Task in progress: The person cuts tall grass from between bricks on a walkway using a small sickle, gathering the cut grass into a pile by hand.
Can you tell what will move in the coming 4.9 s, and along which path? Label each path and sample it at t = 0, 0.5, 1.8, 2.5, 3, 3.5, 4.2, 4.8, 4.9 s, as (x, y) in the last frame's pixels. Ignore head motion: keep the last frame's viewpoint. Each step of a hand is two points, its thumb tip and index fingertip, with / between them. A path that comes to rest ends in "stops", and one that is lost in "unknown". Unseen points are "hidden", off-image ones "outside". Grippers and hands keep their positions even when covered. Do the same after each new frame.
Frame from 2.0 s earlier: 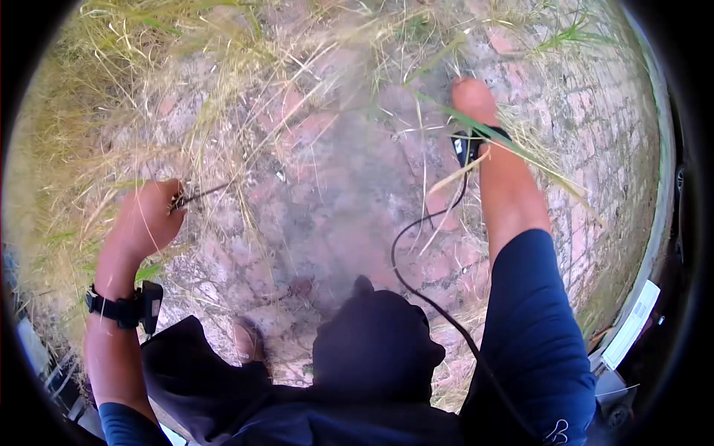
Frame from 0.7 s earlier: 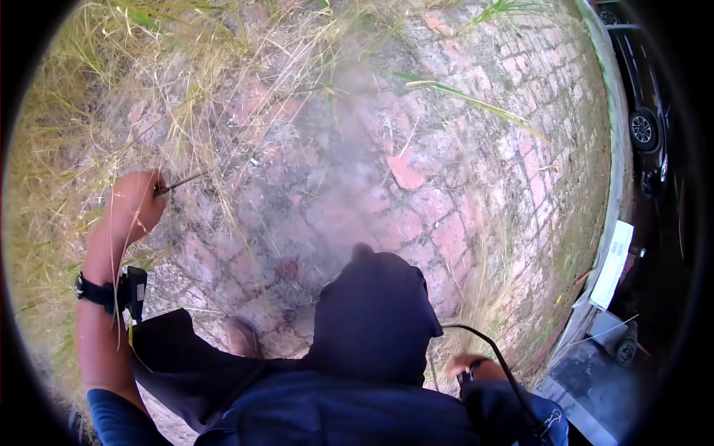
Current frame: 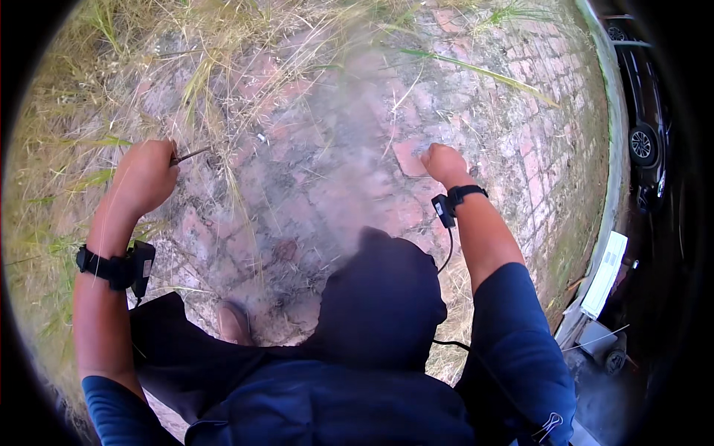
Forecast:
small sickle: (195, 153) (195, 155) (307, 127) (204, 128) outside (205, 160) (236, 173) (221, 221) (236, 235)
bundle of long green and dry grass: hidden hidden (85, 208) (102, 247) (109, 236) (108, 241) (99, 238) (109, 267) (110, 266)
left hand: (171, 171)/(165, 164) (170, 173)/(167, 167) (159, 162)/(163, 158) (159, 172)/(162, 169) (163, 170)/(167, 166) (161, 177)/(164, 174) (163, 200)/(164, 199) (165, 240)/(170, 236) (164, 247)/(169, 244)
right hand: (423, 157)/(431, 153) (414, 154)/(420, 161) (308, 138)/(311, 142) (259, 153)/(255, 150) outside (215, 186)/(212, 186) (250, 202)/(245, 199) (239, 239)/(236, 239) (255, 248)/(251, 248)

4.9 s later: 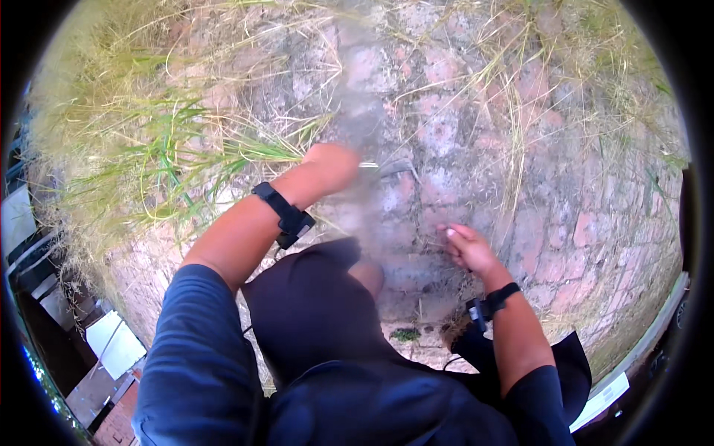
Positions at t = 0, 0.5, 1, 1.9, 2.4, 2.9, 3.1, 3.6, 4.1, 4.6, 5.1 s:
small sickle: (430, 206) (386, 131) (498, 139) (554, 152) (556, 154) (540, 146) (537, 149) (535, 142) (491, 154) (389, 189) (388, 148)
bundle of long green and dry grass: (245, 152) (225, 128) (252, 103) (230, 125) (227, 155) (203, 159) (203, 172) (210, 203) (211, 201) (204, 209) (229, 213)
left hand: (340, 171)/(343, 169) (322, 129)/(321, 129) (360, 98)/(363, 91) (339, 84)/(337, 81) (366, 115)/(363, 115) (298, 140)/(299, 137) (294, 151)/(291, 148) (308, 155)/(307, 153) (296, 165)/(293, 161) (296, 177)/(292, 171) (317, 194)/(318, 181)
right hand: (446, 231)/(436, 228) (396, 167)/(389, 163) (504, 179)/(497, 171) (586, 192)/(579, 171) (585, 187)/(575, 166) (582, 184)/(570, 161) (575, 182)/(563, 162) (572, 172)/(563, 151) (518, 198)/(513, 195) (414, 211)/(414, 224) (414, 184)/(411, 198)

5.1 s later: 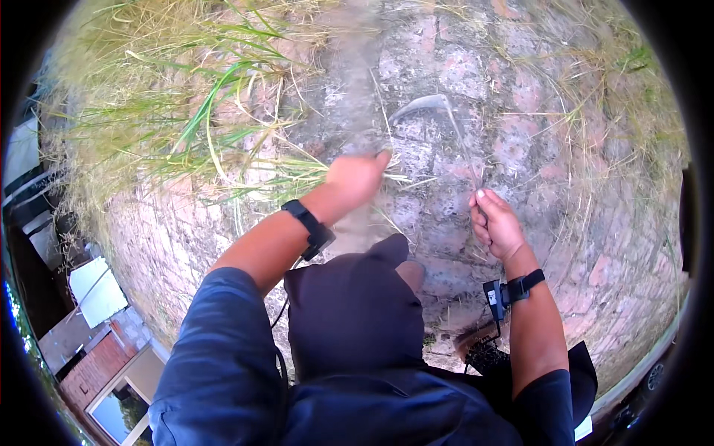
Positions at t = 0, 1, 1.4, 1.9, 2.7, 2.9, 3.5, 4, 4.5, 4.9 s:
small sickle: (464, 151) (370, 124) (453, 178) (573, 164) (599, 194) (601, 183) (606, 202) (579, 146) (532, 118) (531, 104)
bundle of long green and dry grass: (273, 178) (223, 154) (246, 208) (230, 193) (148, 179) (145, 137) (418, 49) (398, 14) (365, 30) (369, 28)
left hand: (377, 178)/(379, 164) (299, 131)/(299, 130) (341, 224)/(342, 215) (325, 214)/(318, 201) (222, 282)/(205, 269) (226, 238)/(220, 217) (493, 118)/(490, 115) (479, 57)/(474, 55) (477, 69)/(472, 66) (477, 66)/(473, 65)
right hand: (482, 193)/(475, 205) (386, 159)/(383, 172) (477, 207)/(472, 222) (594, 213)/(589, 220) (597, 237)/(580, 218) (594, 225)/(587, 227) (605, 251)/(598, 252) (580, 191)/(571, 191) (535, 152)/(524, 153) (537, 142)/(527, 149)

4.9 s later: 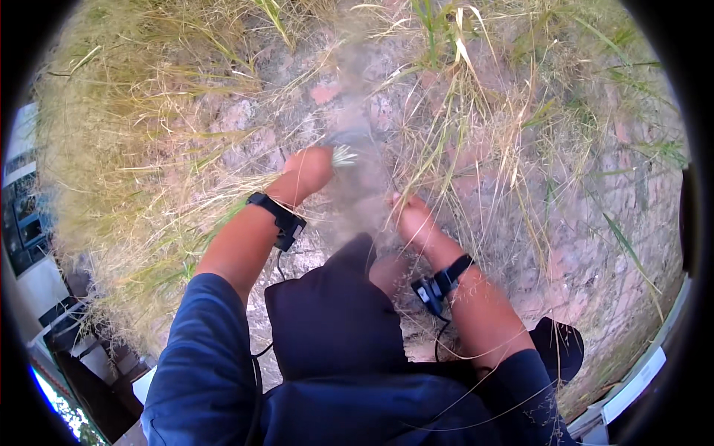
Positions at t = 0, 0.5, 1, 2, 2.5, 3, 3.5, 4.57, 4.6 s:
small sickle: (383, 169) (510, 206) (513, 199) (466, 199) (450, 231) (510, 207) (569, 206) (518, 210) (518, 214)
bundle of long green and dry grass: (234, 201) (315, 177) (297, 136) (240, 250) (218, 289) (185, 290) (198, 254) (357, 74) (355, 77)
left hand: (325, 166)/(326, 163) (410, 206)/(414, 195) (397, 129)/(398, 121) (332, 232)/(331, 223) (297, 269)/(291, 264) (246, 280)/(238, 272) (305, 233)/(292, 226) (456, 144)/(452, 142) (459, 145)/(455, 143)
right hand: (400, 203)/(395, 213) (512, 235)/(504, 237) (517, 233)/(506, 235) (471, 229)/(466, 236) (479, 256)/(474, 268) (516, 239)/(505, 246) (556, 229)/(549, 228) (513, 228)/(505, 236) (513, 232)/(506, 240)

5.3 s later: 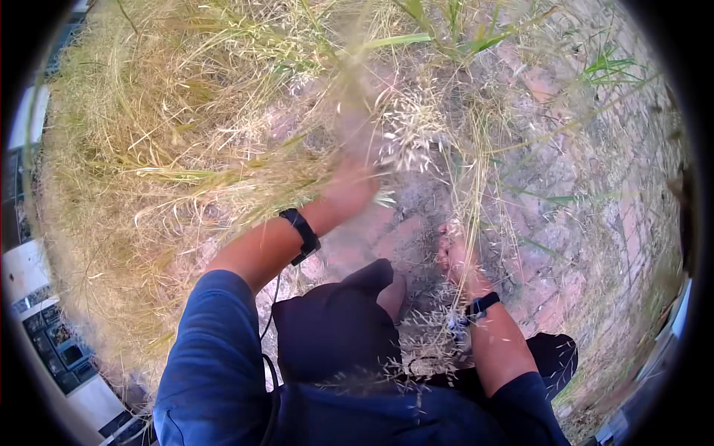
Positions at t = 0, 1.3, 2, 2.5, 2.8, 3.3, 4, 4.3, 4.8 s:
small sickle: (448, 198) (416, 207) (379, 167) (399, 173) (363, 177) (448, 200) (400, 138) (424, 231) (532, 233)
bundle of long green and dry grass: (262, 184) (258, 175) (237, 164) (241, 185) (229, 187) (260, 179) (268, 111) (269, 150) (342, 133)
left hand: (371, 180)/(372, 174) (359, 177)/(356, 178) (334, 157)/(334, 153) (327, 182)/(328, 172) (310, 168)/(310, 159) (346, 192)/(352, 187) (381, 125)/(377, 114) (385, 176)/(390, 169) (446, 179)/(449, 172)
right hand: (455, 220)/(444, 228) (421, 241)/(419, 244) (390, 196)/(389, 208) (411, 203)/(407, 216) (368, 200)/(369, 211) (438, 236)/(428, 238) (404, 167)/(400, 179) (431, 259)/(426, 266) (520, 263)/(511, 269)

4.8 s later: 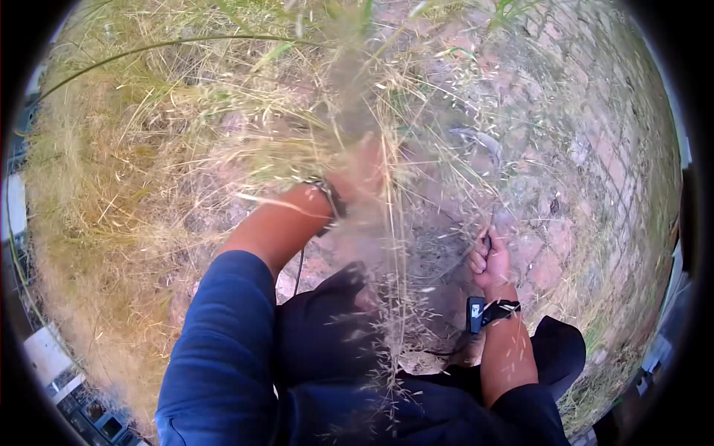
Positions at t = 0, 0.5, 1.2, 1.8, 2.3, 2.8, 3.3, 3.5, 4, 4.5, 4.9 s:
small sickle: (495, 195) (420, 170) (415, 204) (588, 136) (607, 137) (599, 124) (584, 120) (593, 135) (582, 133) (440, 109) (443, 120)
bundle of long green and dry grass: (279, 156) (253, 145) (224, 208) (268, 250) (224, 239) (158, 335) (179, 248) (268, 127) (329, 36) (308, 50) (298, 56)
left hand: (391, 168)/(393, 160) (354, 144)/(353, 140) (309, 193)/(308, 185) (366, 265)/(363, 261) (326, 235)/(324, 232) (208, 377)/(198, 371) (316, 236)/(307, 224) (389, 183)/(391, 171) (414, 85)/(416, 78) (401, 84)/(400, 83) (397, 86)/(394, 87)
right hand: (492, 229)/(484, 238) (427, 207)/(421, 220) (435, 232)/(430, 247) (589, 174)/(579, 186) (605, 177)/(593, 187) (592, 147)/(579, 152) (576, 147)/(564, 152) (588, 162)/(577, 166) (575, 163)/(565, 169) (447, 140)/(440, 151) (451, 150)/(444, 163)

